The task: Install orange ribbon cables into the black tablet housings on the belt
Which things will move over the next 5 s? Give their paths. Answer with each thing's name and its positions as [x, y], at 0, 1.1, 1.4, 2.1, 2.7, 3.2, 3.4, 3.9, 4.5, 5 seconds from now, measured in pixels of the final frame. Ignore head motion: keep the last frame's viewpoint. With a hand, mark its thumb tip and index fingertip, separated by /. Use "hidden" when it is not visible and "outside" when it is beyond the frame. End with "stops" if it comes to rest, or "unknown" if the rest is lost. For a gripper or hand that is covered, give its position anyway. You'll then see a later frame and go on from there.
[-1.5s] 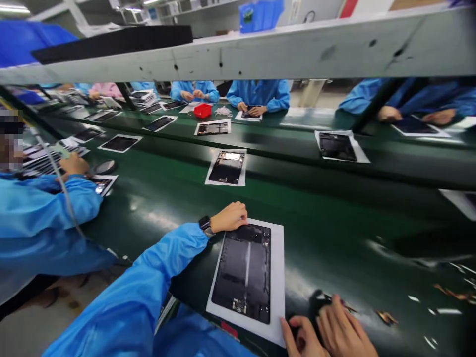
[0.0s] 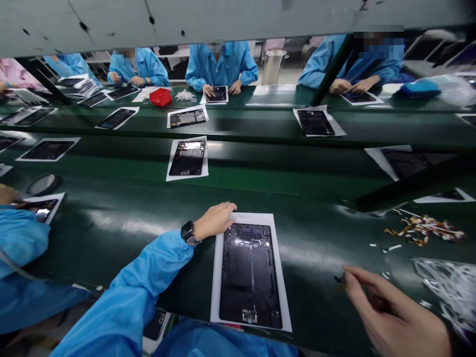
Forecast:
orange ribbon cable: [348, 282] [229, 239] [230, 241] [232, 243] stops
left hand: [236, 220]/[238, 211] [225, 249]/[233, 247] [226, 251]/[232, 248] [229, 256]/[234, 252] [226, 254]/[232, 251] [228, 259]/[235, 253] [229, 263]/[235, 257] stops
right hand: [348, 279]/[348, 272] [233, 226]/[231, 230] [232, 227]/[234, 224] [233, 231]/[237, 220] [233, 230]/[237, 221] stops

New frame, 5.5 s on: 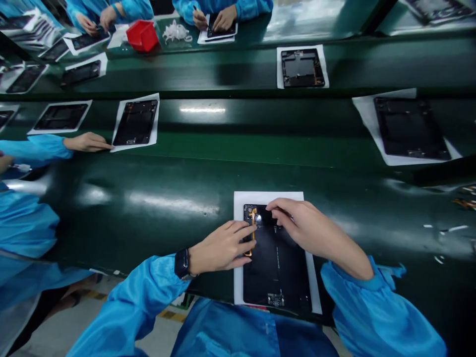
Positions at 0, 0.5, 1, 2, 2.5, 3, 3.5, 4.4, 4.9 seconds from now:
small black and orange pry tool: [274, 218] [278, 238] [275, 237] [263, 246] [261, 246] [270, 240] [258, 249] [251, 251] [247, 252]
left hand: [250, 259]/[256, 244] [248, 259]/[254, 245] [246, 261]/[254, 247] [243, 264]/[250, 252] [244, 263]/[252, 248] [242, 259]/[251, 247] [246, 262]/[255, 240] [243, 263]/[252, 227] [243, 261]/[252, 226]
right hand: [277, 209]/[267, 212] [277, 236]/[278, 242] [276, 236]/[278, 240] [267, 253]/[267, 247] [267, 251]/[266, 246] [278, 244]/[278, 239] [263, 258]/[256, 252] [258, 259]/[252, 254] [253, 261]/[249, 255]

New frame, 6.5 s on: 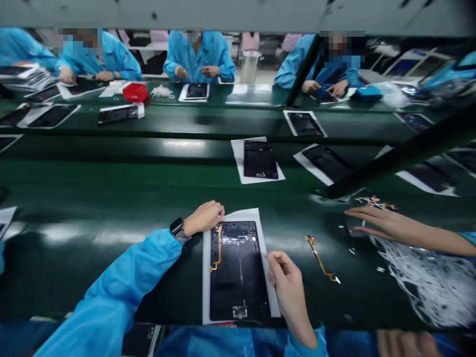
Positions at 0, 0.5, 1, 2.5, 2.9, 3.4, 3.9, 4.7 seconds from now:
black tablet housing: [238, 271] [221, 234] [200, 150] [168, 154] stops
black tablet housing: [260, 160] [260, 160] [260, 160] [260, 261] stops
white foam sheet: [238, 266] [224, 234] [200, 151] [168, 153] stops
white foam sheet: [256, 160] [256, 160] [256, 160] [255, 256] stops
orange ribbon cable: [219, 248] [211, 216] hidden [157, 148] stops
orange ribbon cable: [321, 262] [321, 262] [304, 241] [327, 272] [251, 237] [244, 228] stops
left hand: [223, 216]/[222, 216] [209, 192]/[209, 194] [224, 146]/[221, 141] [255, 307]/[257, 297] [247, 252]/[250, 242] [243, 242]/[242, 243] [241, 244]/[246, 243] [241, 247]/[247, 245]
right hand: [271, 253]/[269, 260] [315, 233]/[312, 233] [322, 232]/[320, 234] [340, 277]/[331, 269] [258, 222]/[257, 225] [244, 214]/[244, 215] [244, 218]/[248, 206] [246, 216]/[248, 204]

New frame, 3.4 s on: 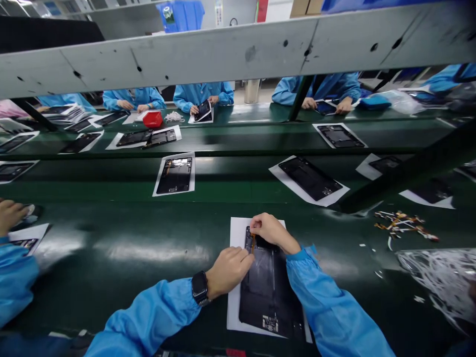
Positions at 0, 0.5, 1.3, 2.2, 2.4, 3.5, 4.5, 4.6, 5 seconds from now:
orange ribbon cable: [253, 245] [252, 246] [255, 244] [257, 243] [257, 243] [256, 246] [241, 246] [238, 245] [236, 244]
small black and orange pry tool: hidden hidden hidden hidden hidden [267, 233] [250, 263] [249, 263] [245, 265]
left hand: [252, 260]/[251, 262] [250, 263]/[255, 262] [250, 266]/[256, 264] [251, 265]/[257, 263] [252, 265]/[257, 262] [251, 272]/[256, 265] [248, 281]/[251, 243] stops
right hand: [252, 230]/[252, 231] [252, 234]/[256, 221] [254, 232]/[256, 220] [254, 231]/[257, 218] [254, 231]/[257, 218] [272, 232]/[265, 235] [253, 266]/[251, 267] [255, 267]/[251, 265] [250, 270]/[244, 271]

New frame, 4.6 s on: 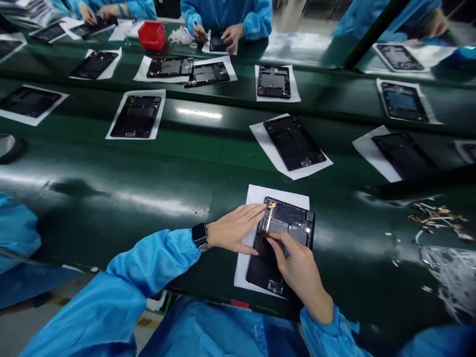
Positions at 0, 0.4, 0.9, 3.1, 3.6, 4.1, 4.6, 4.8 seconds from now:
black tablet housing: [294, 143] [294, 143] [294, 143] hidden [275, 218] [268, 236] [273, 239] [273, 239]
white foam sheet: [290, 147] [290, 147] [290, 147] hidden [269, 217] [264, 241] [269, 241] [269, 241]
orange ribbon cable: [268, 220] [261, 216] [260, 223] [162, 89] stops
orange ribbon cable: hidden hidden [367, 245] [367, 245] [367, 245] [348, 249] [272, 217] [258, 204]
right hand: [273, 240]/[268, 237] [266, 241]/[258, 241] [280, 251]/[271, 250] unknown

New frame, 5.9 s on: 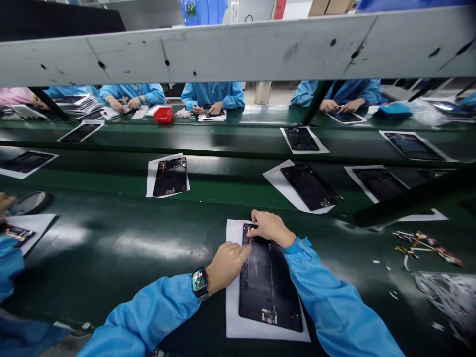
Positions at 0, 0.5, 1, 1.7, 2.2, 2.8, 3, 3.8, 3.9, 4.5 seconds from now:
orange ribbon cable: [250, 243] [252, 240] [257, 237] [256, 239] [257, 241] [248, 245] [242, 244] [234, 243] stops
small black and orange pry tool: hidden hidden hidden hidden hidden [262, 254] [255, 259] [246, 263] stops
left hand: [245, 255]/[250, 251] [249, 258]/[254, 255] [251, 261]/[255, 258] [252, 264]/[255, 260] [251, 266]/[255, 254] [243, 273]/[251, 261] [244, 274]/[248, 252] [244, 275]/[245, 255] stops
right hand: [249, 233]/[255, 224] [251, 231]/[256, 222] [251, 230]/[257, 221] [251, 230]/[257, 220] [251, 229]/[257, 220] [264, 256]/[266, 260] [259, 262]/[257, 262] [251, 267]/[246, 264] [250, 267]/[246, 264] [253, 266]/[248, 267]

